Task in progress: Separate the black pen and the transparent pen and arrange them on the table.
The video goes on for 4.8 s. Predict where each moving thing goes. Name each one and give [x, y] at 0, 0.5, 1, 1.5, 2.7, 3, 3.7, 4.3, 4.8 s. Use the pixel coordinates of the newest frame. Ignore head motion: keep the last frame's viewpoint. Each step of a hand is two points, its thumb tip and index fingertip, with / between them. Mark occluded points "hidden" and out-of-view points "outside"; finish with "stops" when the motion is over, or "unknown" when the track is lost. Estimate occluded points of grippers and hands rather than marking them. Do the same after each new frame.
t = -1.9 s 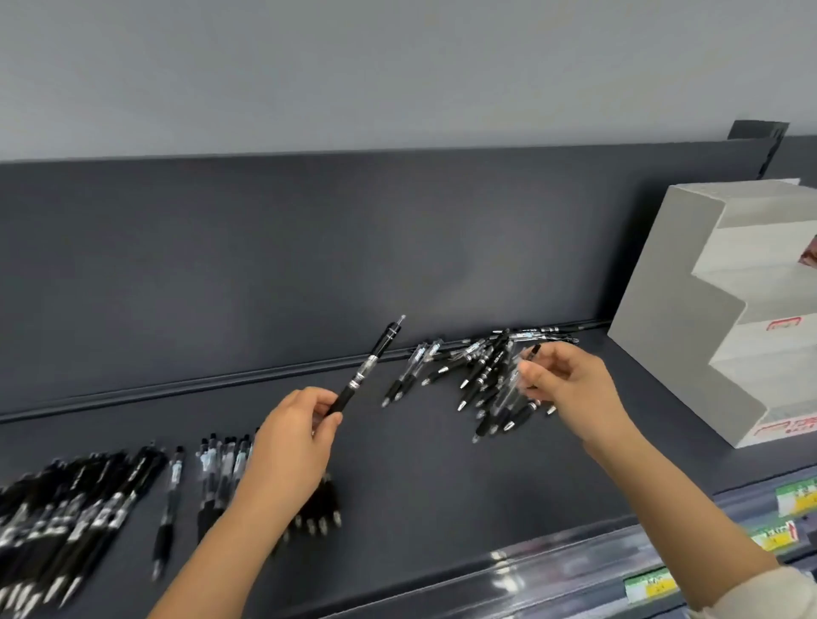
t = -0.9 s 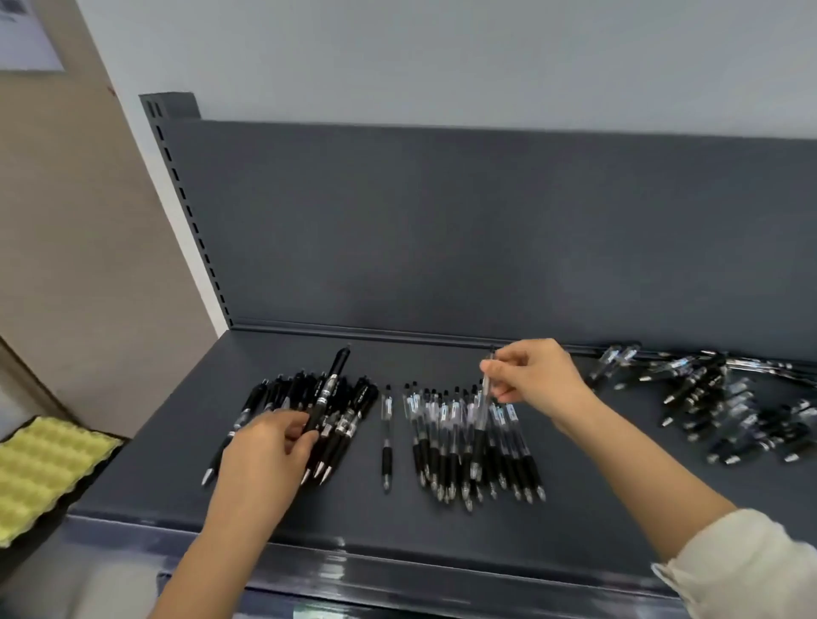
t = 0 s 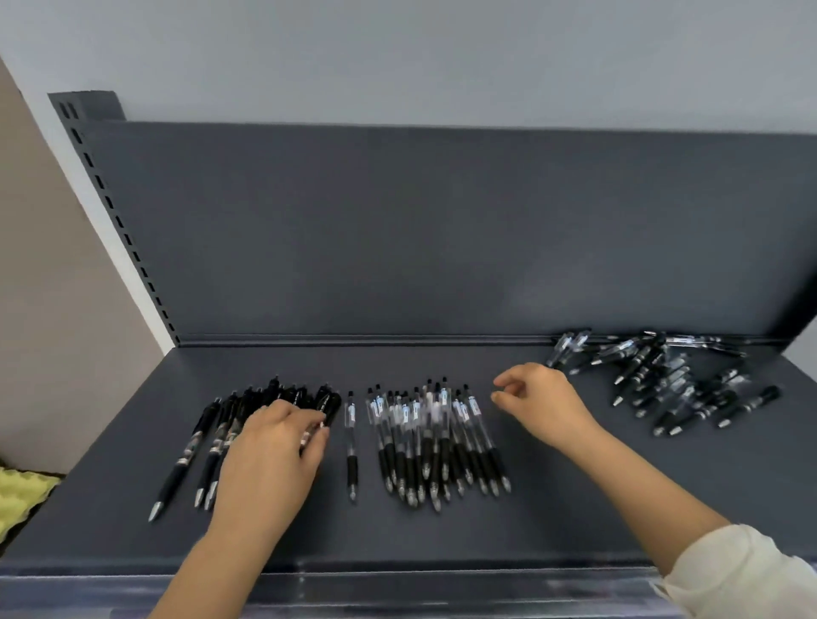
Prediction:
pair of transparent pens: [566, 350] [566, 350] [566, 350] [575, 356] [422, 381] [419, 420] hidden hidden hidden
black pen: [749, 406] [749, 406] [749, 406] [745, 412] [598, 389] [547, 395] [511, 396] [324, 385] [285, 433]
left hand: [321, 435]/[320, 419] [546, 399]/[541, 382] [562, 367]/[541, 349] [565, 364]/[557, 365] [416, 391]/[416, 404] [414, 431]/[412, 438] [461, 402]/[456, 395] [320, 419]/[317, 419] [283, 444]/[276, 430]
right hand: [493, 392]/[493, 382] [695, 425]/[692, 409] [759, 420]/[756, 396] [758, 411]/[737, 387] [590, 395]/[581, 384] [540, 401]/[532, 391] [522, 405]/[506, 393] [472, 408]/[477, 391] [470, 421]/[473, 393]

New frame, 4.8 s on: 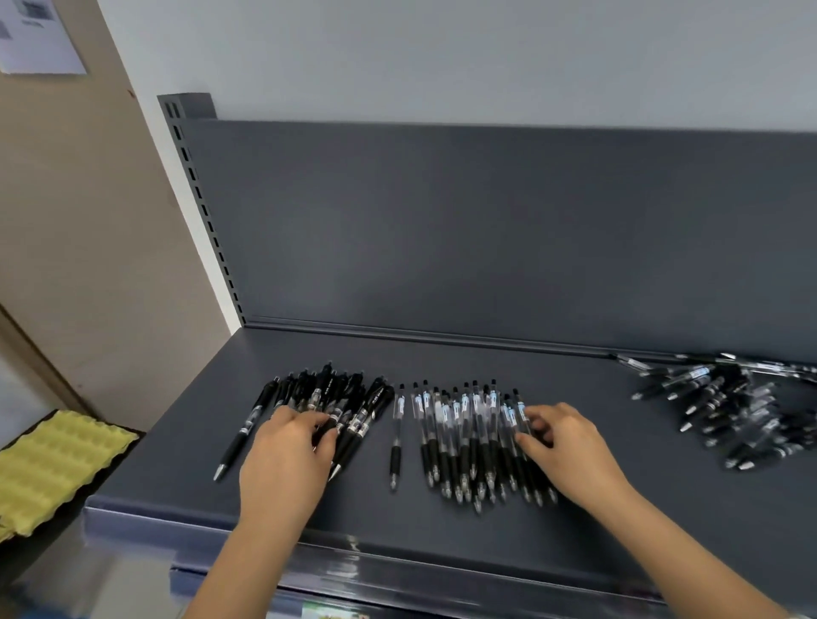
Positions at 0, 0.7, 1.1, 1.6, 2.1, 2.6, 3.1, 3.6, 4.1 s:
black pen: [774, 453] hidden hidden [799, 479] outside [765, 440] [620, 404] [555, 419] [425, 376]
transparent pen with black grip: hidden hidden hidden [755, 444] [760, 442] [602, 396] [468, 427] hidden hidden
left hand: [332, 427]/[326, 413] [495, 433]/[468, 406] [509, 422]/[474, 401] [726, 443]/[708, 416] [756, 453]/[737, 439] [581, 416]/[577, 415] [461, 448]/[452, 438] [522, 422]/[516, 437] [412, 411]/[413, 406]
right hand: [516, 427]/[522, 400] [688, 443]/[689, 420] [728, 448]/[726, 426] [811, 483]/[785, 456] outside [765, 447]/[766, 436] [609, 408]/[612, 401] [572, 429]/[564, 414] [515, 409]/[513, 384]

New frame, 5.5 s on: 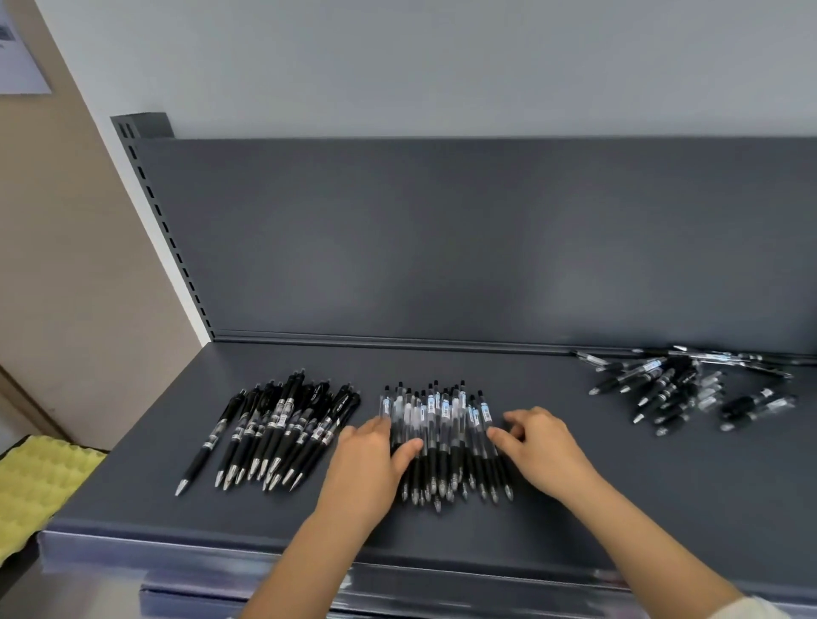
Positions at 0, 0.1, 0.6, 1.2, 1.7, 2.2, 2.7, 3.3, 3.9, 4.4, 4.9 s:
bunch of transparent pens: [442, 442] [452, 441] [480, 435] [477, 428] stops
black pen: [749, 402] [749, 402] [749, 402] [749, 402] [749, 402] [743, 405] [762, 437] [703, 434] [640, 420] [585, 398] [501, 382]
transparent pen with black grip: [758, 413] [758, 413] [758, 413] [758, 413] [758, 413] [745, 418] [754, 439] [690, 440] [506, 386] [504, 404] hidden
left hand: [418, 433]/[388, 414] [427, 433]/[398, 414] [466, 419]/[441, 403] [446, 409]/[429, 396] [611, 407]/[602, 382] [665, 398]/[650, 371] [677, 399]/[668, 373] [666, 371]/[671, 360] [509, 409]/[515, 394] [527, 480]/[519, 474] [496, 406]/[501, 391]
right hand: [488, 422]/[503, 409] [487, 419]/[502, 406] [494, 409]/[512, 386] [525, 422]/[537, 399] [744, 432]/[737, 410] [783, 416]/[736, 376] [770, 447]/[768, 430] [683, 422]/[675, 408] [640, 390]/[637, 390] [603, 378]/[603, 379] [504, 370]/[501, 365]

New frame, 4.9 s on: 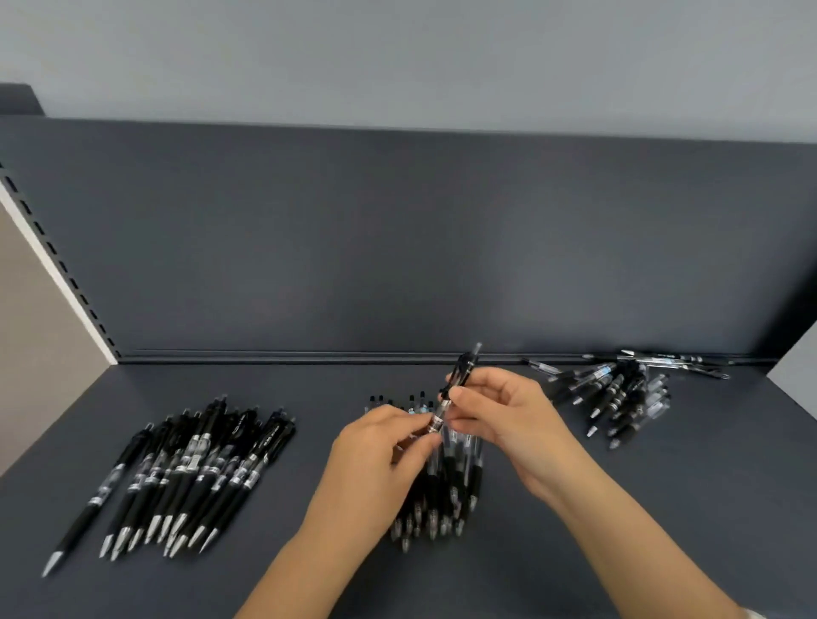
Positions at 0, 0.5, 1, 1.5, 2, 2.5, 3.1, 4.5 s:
black pen: [446, 406] [270, 433] [247, 449] hidden hidden hidden hidden hidden
black pen: hidden hidden hidden hidden [598, 378] [607, 369] [557, 364] [239, 464]
transparent pen with black grip: hidden hidden hidden hidden [649, 383] [658, 387] [663, 375] [439, 455]
left hand: [439, 435]/[445, 418] [258, 462]/[253, 470] [239, 459]/[242, 460] [521, 413]/[516, 387] [597, 390]/[579, 383] [588, 372]/[579, 371] [529, 390]/[524, 384] [222, 495]/[210, 478]
right hand: [448, 394]/[444, 388] [451, 426]/[456, 405] [449, 423]/[450, 403] [570, 411]/[566, 393] [629, 390]/[646, 384] [668, 409]/[664, 401] [690, 413]/[690, 403] [409, 475]/[403, 459]

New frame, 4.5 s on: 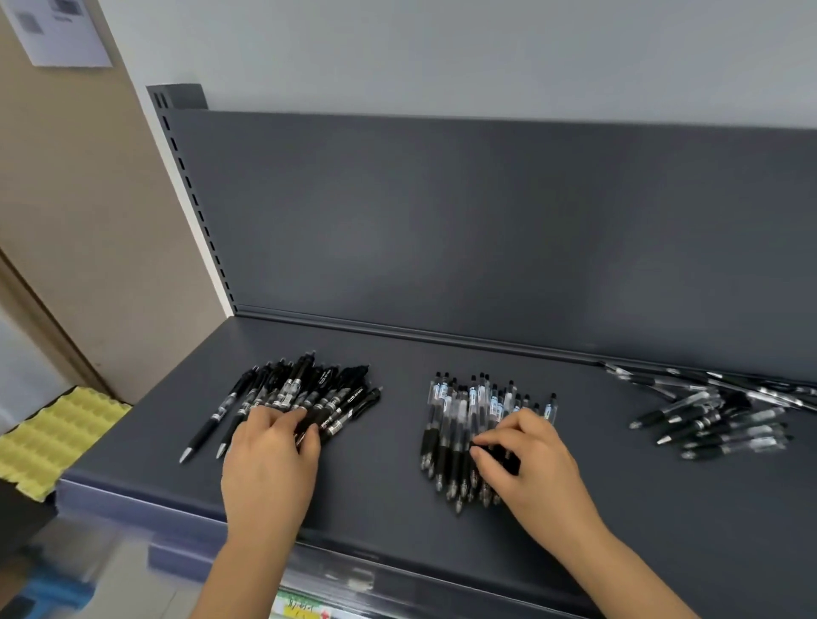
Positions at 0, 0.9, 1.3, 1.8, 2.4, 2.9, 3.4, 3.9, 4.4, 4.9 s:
black pen: hidden [690, 424] [690, 424] [688, 414] [588, 352] [581, 375] [547, 351] [305, 378] [276, 387] [282, 393]
black pen: hidden hidden hidden [714, 431] [689, 427] [707, 426] [666, 392] [412, 381] [314, 396] [326, 397]
left hand: [309, 430]/[301, 415] [601, 409]/[604, 394] [703, 414]/[686, 400] [687, 411]/[671, 415] [559, 362]/[560, 359] [551, 383]/[554, 380] [520, 368]/[518, 363] [272, 419]/[268, 407] [252, 410]/[255, 411] [271, 413]/[272, 398]
right hand: [470, 444]/[466, 430] [693, 443]/[685, 428] [767, 428]/[757, 403] [738, 419]/[719, 399] [704, 416]/[688, 409] [702, 418]/[691, 412] [671, 403]/[663, 388] [419, 395]/[410, 384] [369, 407]/[337, 403] [355, 378]/[329, 371]

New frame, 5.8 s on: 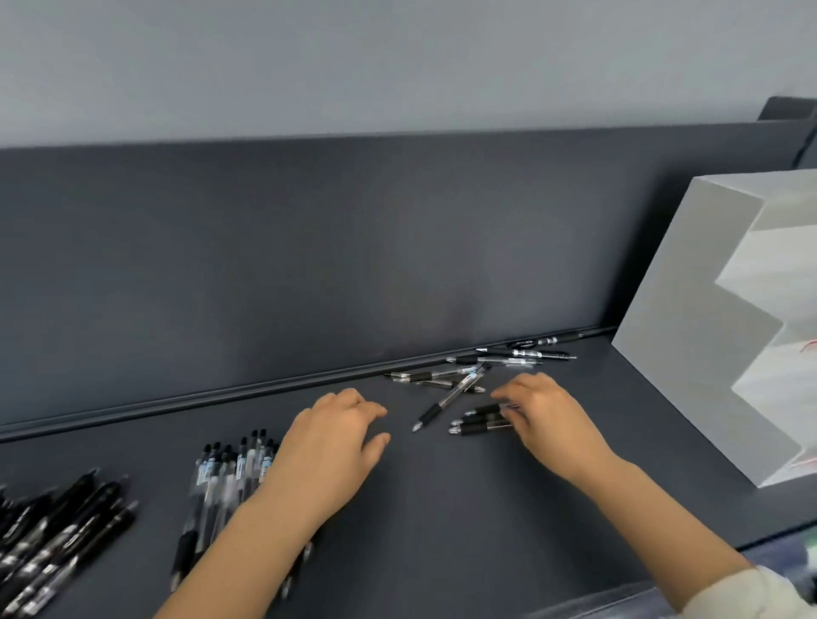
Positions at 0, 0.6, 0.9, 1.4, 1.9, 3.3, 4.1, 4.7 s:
transparent pen with black grip: [449, 398] [458, 391] [451, 390] [326, 393] [228, 486] hidden hidden hidden
transparent pen with black grip: [498, 417] [498, 417] [499, 418] [488, 374] [328, 477] hidden hidden hidden
transparent pen with black grip: [504, 406] [504, 406] [504, 406] [504, 406] [504, 406] [504, 406] [479, 398] [243, 447]
transparent pen with black grip: [497, 426] [497, 426] [497, 426] [497, 426] [497, 426] [497, 426] [524, 437] [342, 466]
left hand: [393, 421]/[391, 390] [435, 411]/[427, 406] [429, 406]/[424, 401] [302, 426]/[304, 421] [208, 526]/[211, 510] [441, 433]/[435, 405] [459, 409]/[461, 402] [222, 489]/[226, 471]
right hand: [502, 408]/[490, 390] [563, 397]/[544, 364] [552, 410]/[536, 393] [522, 380]/[509, 374] [369, 455]/[334, 453] [546, 431]/[533, 410] [542, 440]/[537, 436] [381, 430]/[374, 427]

